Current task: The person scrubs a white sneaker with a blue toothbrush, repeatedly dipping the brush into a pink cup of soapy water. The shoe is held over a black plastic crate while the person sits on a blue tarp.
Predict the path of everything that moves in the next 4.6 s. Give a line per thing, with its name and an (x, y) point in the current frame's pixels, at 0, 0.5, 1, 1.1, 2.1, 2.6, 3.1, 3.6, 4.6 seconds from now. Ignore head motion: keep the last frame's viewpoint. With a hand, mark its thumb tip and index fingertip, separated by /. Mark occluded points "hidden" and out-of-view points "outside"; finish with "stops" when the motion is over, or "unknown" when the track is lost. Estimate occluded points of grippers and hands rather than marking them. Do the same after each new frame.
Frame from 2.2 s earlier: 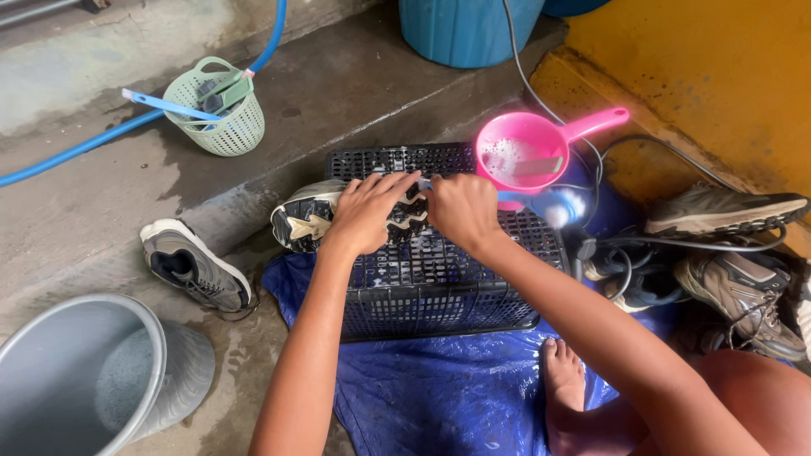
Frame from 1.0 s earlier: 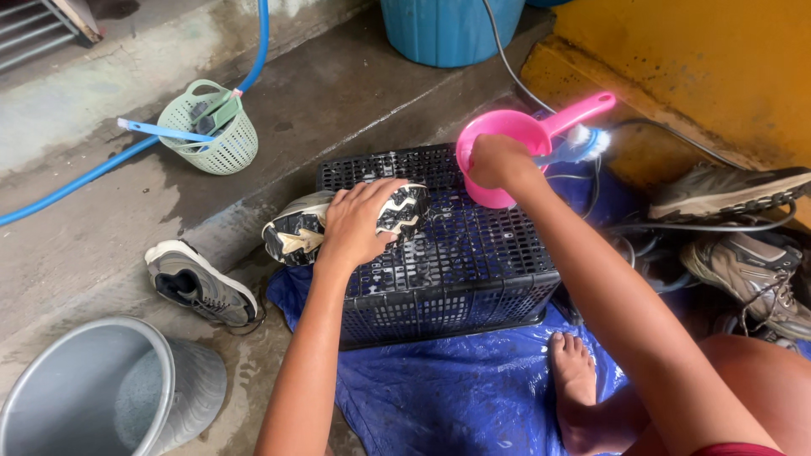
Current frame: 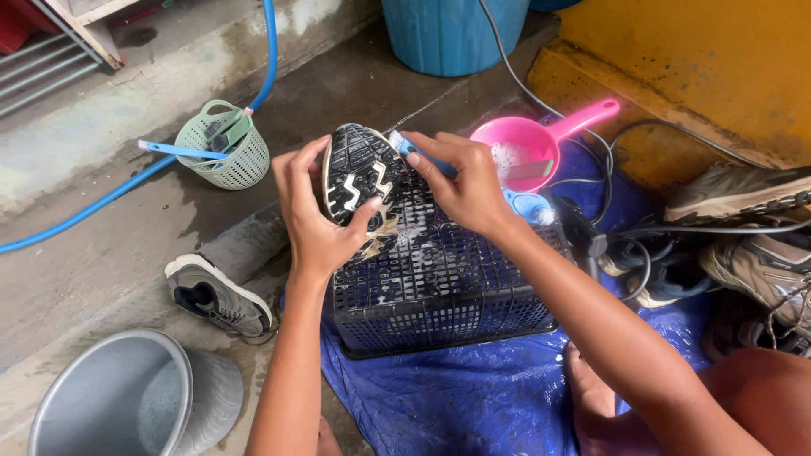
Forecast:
white sneaker with black patterned sole: (359, 184) (373, 191) (394, 198) (394, 196) (388, 187) (391, 186) (375, 184) (389, 190) (384, 207)
blue double-ended scrub brush: (471, 179) (499, 161) (495, 151) (483, 117) (516, 139) (559, 144) (568, 94) (479, 95) (459, 100)
left hand: (384, 197)/(328, 135) (403, 192)/(363, 143) (420, 208)/(397, 177) (419, 207)/(392, 175) (414, 191)/(376, 140) (417, 190)/(380, 137) (402, 186)/(366, 145) (413, 161)/(373, 130) (401, 189)/(353, 156)
right hand: (412, 153)/(401, 134) (416, 158)/(410, 149) (431, 127)/(425, 115) (461, 101)/(457, 80) (491, 146)/(503, 134) (542, 145)/(538, 147) (553, 90)/(563, 100) (484, 81)/(480, 88) (446, 90)/(456, 99)

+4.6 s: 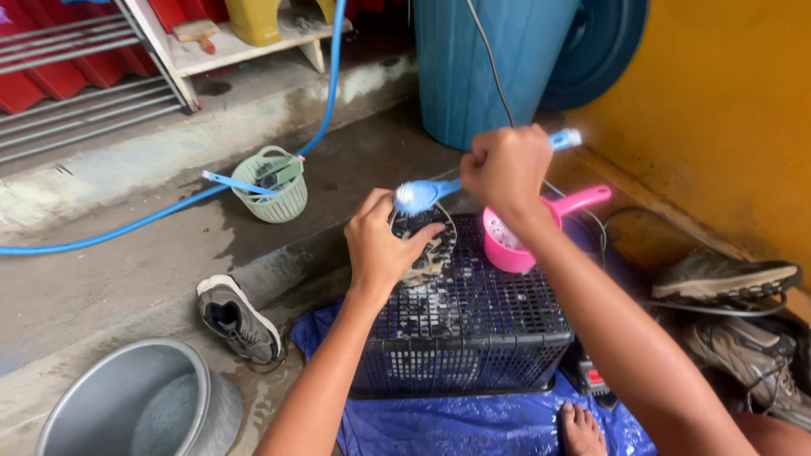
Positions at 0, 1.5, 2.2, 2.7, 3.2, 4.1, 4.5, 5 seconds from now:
white sneaker with black patterned sole: (423, 243) (413, 242) (400, 248) (399, 254) (414, 251) (417, 243) (437, 241) (422, 265)
blue double-ended scrub brush: (488, 170) (472, 183) (459, 185) (434, 200) (453, 189) (487, 174) (491, 190) (497, 182)
left hand: (439, 231)/(405, 200) (421, 234)/(394, 204) (399, 242)/(370, 212) (396, 254)/(360, 231) (417, 241)/(387, 214) (429, 240)/(403, 205) (448, 230)/(426, 197) (437, 219)/(410, 184)
right hand: (478, 161)/(486, 169) (464, 169)/(473, 177) (451, 173)/(463, 181) (424, 185)/(433, 194) (443, 177)/(453, 188) (477, 165)/(489, 172) (479, 179)/(488, 187) (490, 169)/(501, 179)

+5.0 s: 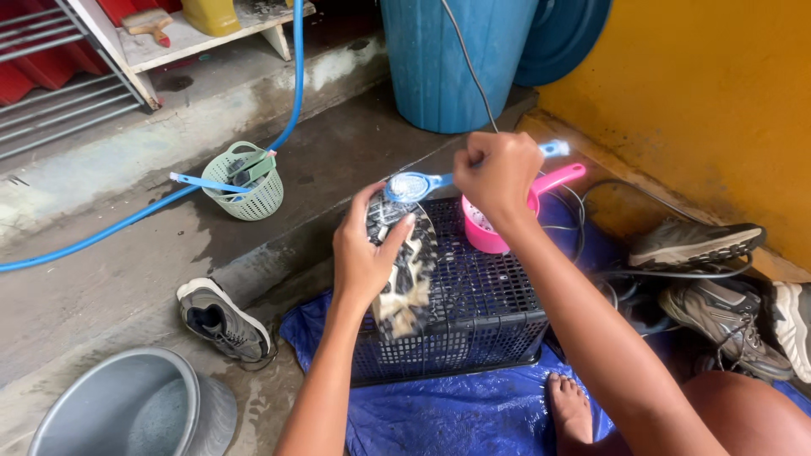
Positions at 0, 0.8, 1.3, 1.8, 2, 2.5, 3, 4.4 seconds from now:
white sneaker with black patterned sole: (403, 263) (403, 306) (397, 323) (396, 318) (400, 325) stops
blue double-ended scrub brush: (474, 171) (453, 217) (447, 241) (458, 243) (438, 244) (463, 242) (441, 244) (460, 230)
left hand: (413, 217)/(384, 182) (424, 235)/(399, 220) (421, 259)/(400, 242) (409, 262)/(395, 235) (416, 264)/(398, 242) (416, 261)/(400, 234) (411, 264)/(395, 239) (412, 286)/(389, 255)
right hand: (466, 158)/(477, 168) (445, 207)/(452, 212) (439, 230)/(446, 236) (454, 231)/(458, 239) (431, 232)/(436, 243) (456, 229)/(461, 238) (433, 235)/(438, 242) (447, 224)/(456, 225)

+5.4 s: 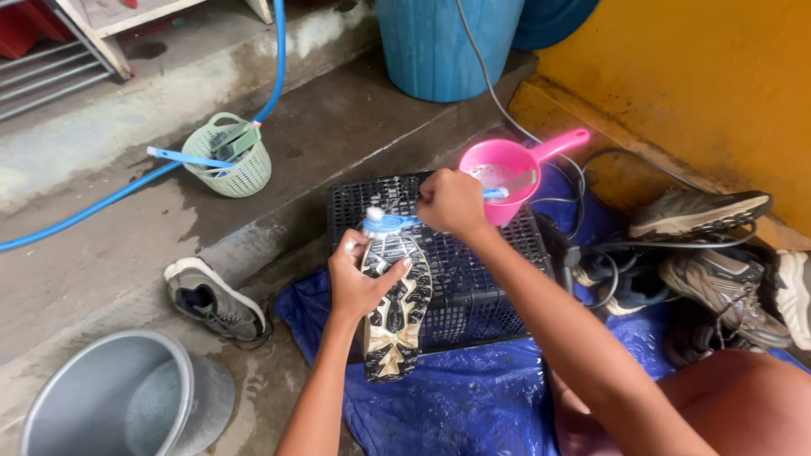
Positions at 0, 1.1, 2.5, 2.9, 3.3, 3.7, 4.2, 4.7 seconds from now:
white sneaker with black patterned sole: (394, 301) (387, 311) (384, 314) (426, 244) (387, 206) (369, 212) (378, 230) (381, 220)
blue double-ended scrub brush: (436, 209) (443, 217) (473, 220) (475, 194) (483, 193) (480, 175) (488, 176) (478, 188)
left hand: (404, 263)/(370, 242) (400, 271)/(371, 248) (394, 283)/(364, 257) (451, 265)/(422, 233) (407, 219)/(374, 179) (370, 193)/(328, 166) (348, 251)/(327, 224) (378, 266)/(339, 247)
right hand: (423, 207)/(431, 209) (430, 213)/(438, 213) (457, 215)/(462, 215) (466, 182)/(474, 192) (472, 176)/(482, 189) (472, 160)/(479, 172) (470, 170)/(484, 174) (461, 184)/(470, 179)

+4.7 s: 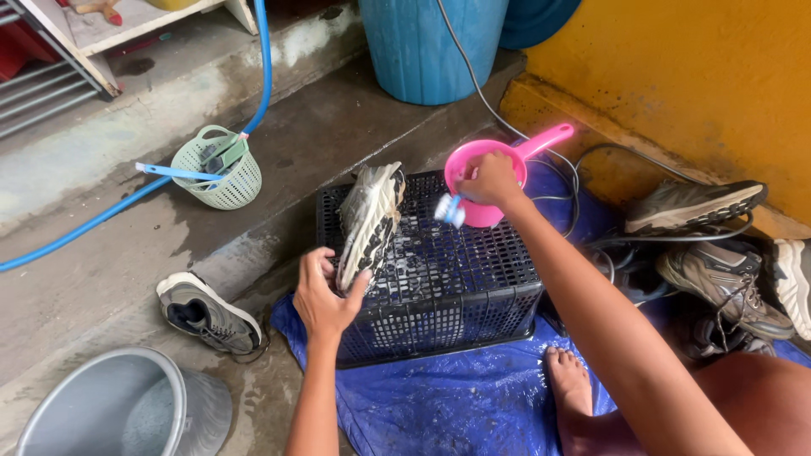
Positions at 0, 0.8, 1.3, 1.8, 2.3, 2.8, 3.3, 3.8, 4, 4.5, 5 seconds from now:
blue double-ended scrub brush: (471, 189) (436, 216) (436, 244) (448, 236) (438, 243) (444, 253) (446, 233) (442, 246) (445, 244) (444, 243) (448, 248)
left hand: (370, 273)/(330, 255) (364, 255)/(351, 218) (348, 219)/(362, 201) (352, 220)/(367, 199) (349, 220)/(358, 198) (360, 223)/(366, 212) (353, 215)/(372, 197) (364, 225)/(367, 198) (381, 269)/(369, 197) stops
right hand: (454, 185)/(464, 180) (424, 230)/(402, 202) (390, 230)/(385, 220) (388, 238)/(386, 235) (381, 246)/(379, 240) (390, 257)/(386, 249) (394, 235)/(391, 228) (384, 247)/(378, 235) (389, 246)/(385, 235) (387, 237)/(387, 227) (388, 245)/(387, 235)

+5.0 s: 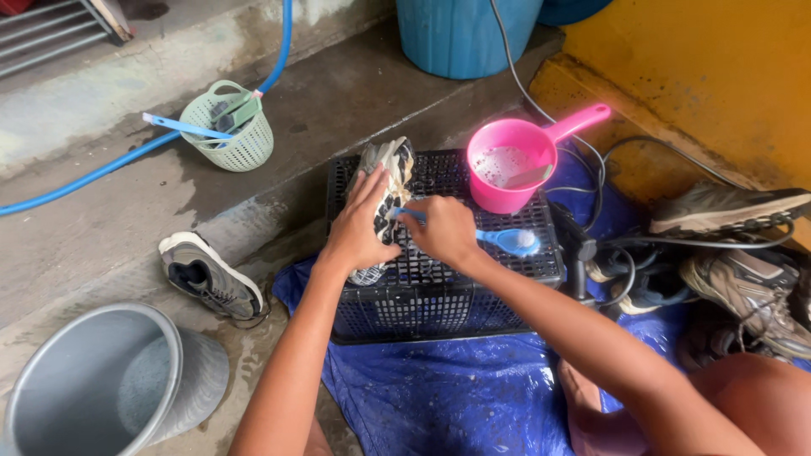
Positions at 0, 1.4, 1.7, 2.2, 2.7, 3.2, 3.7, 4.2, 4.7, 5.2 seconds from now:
blue double-ended scrub brush: (466, 231) (466, 220) (465, 221) (463, 206) (469, 217) (471, 228) (470, 201) (463, 207) (542, 162) (549, 151)
left hand: (397, 252)/(387, 174) (392, 245)/(380, 169) (393, 246)/(381, 169) (391, 253)/(377, 171) (394, 254)/(381, 173) (364, 191)/(382, 169) (380, 200)/(381, 174) (368, 199)/(374, 171) (384, 253)/(398, 183) (395, 240)/(399, 181)
right hand: (402, 221)/(403, 212) (403, 213)/(400, 205) (400, 219)/(394, 211) (399, 226)/(399, 219) (404, 230)/(403, 226) (398, 237)/(396, 228) (393, 229)/(396, 216) (396, 217)/(394, 211) (481, 151)/(485, 127) (486, 148)/(489, 142)

